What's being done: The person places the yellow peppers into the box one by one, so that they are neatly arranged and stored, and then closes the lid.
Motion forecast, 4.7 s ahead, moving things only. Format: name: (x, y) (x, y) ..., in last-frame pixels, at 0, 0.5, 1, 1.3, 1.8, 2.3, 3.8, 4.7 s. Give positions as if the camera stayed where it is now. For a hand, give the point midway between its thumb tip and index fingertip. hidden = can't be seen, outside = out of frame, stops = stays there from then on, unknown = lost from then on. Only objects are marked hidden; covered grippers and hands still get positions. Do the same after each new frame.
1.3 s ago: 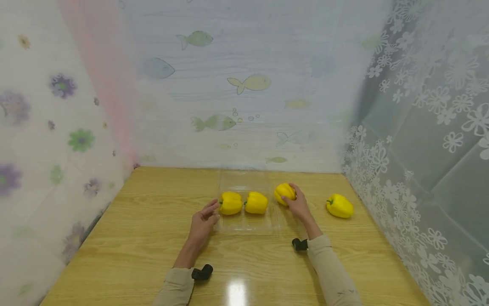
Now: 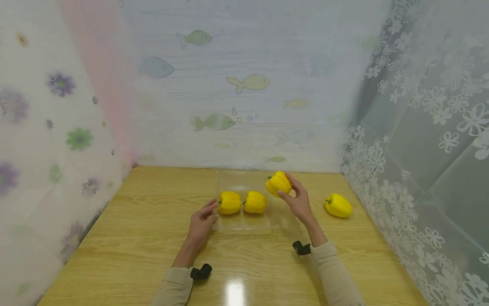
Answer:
yellow bell pepper: (278, 184) (275, 187) (271, 190) (269, 192) (262, 200) (255, 206) (236, 212) (235, 215)
right hand: (279, 182) (276, 185) (274, 189) (271, 191) (264, 198) (255, 204) (235, 208) (233, 212)

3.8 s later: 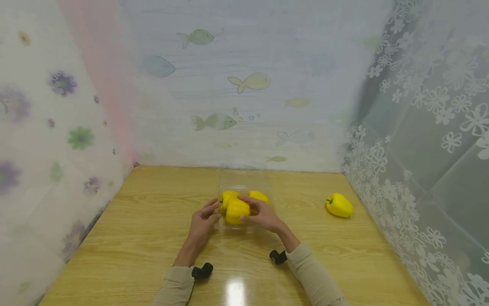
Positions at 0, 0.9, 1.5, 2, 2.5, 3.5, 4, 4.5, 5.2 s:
right hand: (237, 207) (234, 211) (234, 212) (234, 212) (234, 212) (236, 210) (250, 203) (275, 200) (306, 198)

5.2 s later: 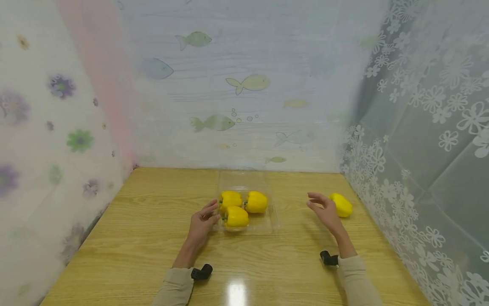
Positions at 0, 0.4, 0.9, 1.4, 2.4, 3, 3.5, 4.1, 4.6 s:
yellow bell pepper: (341, 205) (336, 204) (333, 205) (323, 208) (304, 202) (295, 200) (288, 200) (280, 203) (268, 209)
right hand: (305, 198) (325, 191) (333, 203) (318, 205) (303, 199) (296, 197) (288, 199) (279, 202) (268, 207)

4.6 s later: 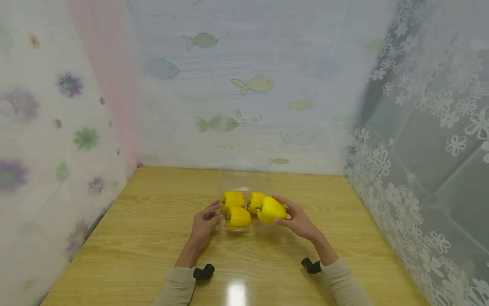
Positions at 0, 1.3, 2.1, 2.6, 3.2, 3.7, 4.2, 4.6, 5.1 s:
yellow bell pepper: (271, 210) (261, 215) (261, 216) stops
right hand: (271, 208) (257, 211) (257, 211) (259, 215) (259, 215) (261, 212) (269, 200) (275, 191) (275, 188)

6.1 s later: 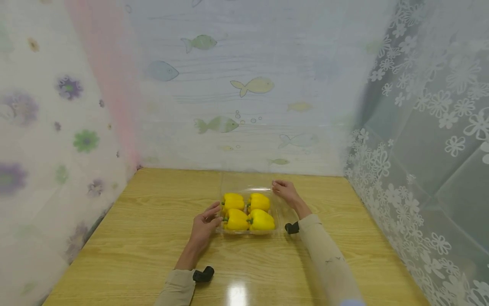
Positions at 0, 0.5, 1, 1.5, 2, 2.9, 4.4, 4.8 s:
right hand: (272, 182) (272, 174) (272, 172) (273, 174) (274, 177) (276, 184) (279, 206) (279, 211)

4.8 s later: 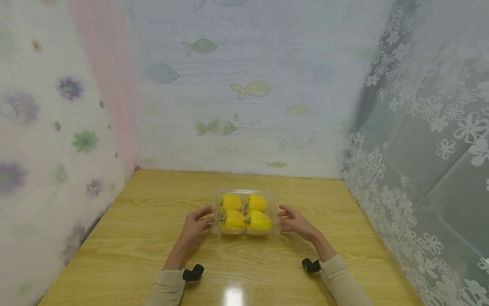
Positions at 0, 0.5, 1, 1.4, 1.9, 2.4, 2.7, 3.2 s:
left hand: (210, 211) (211, 217) stops

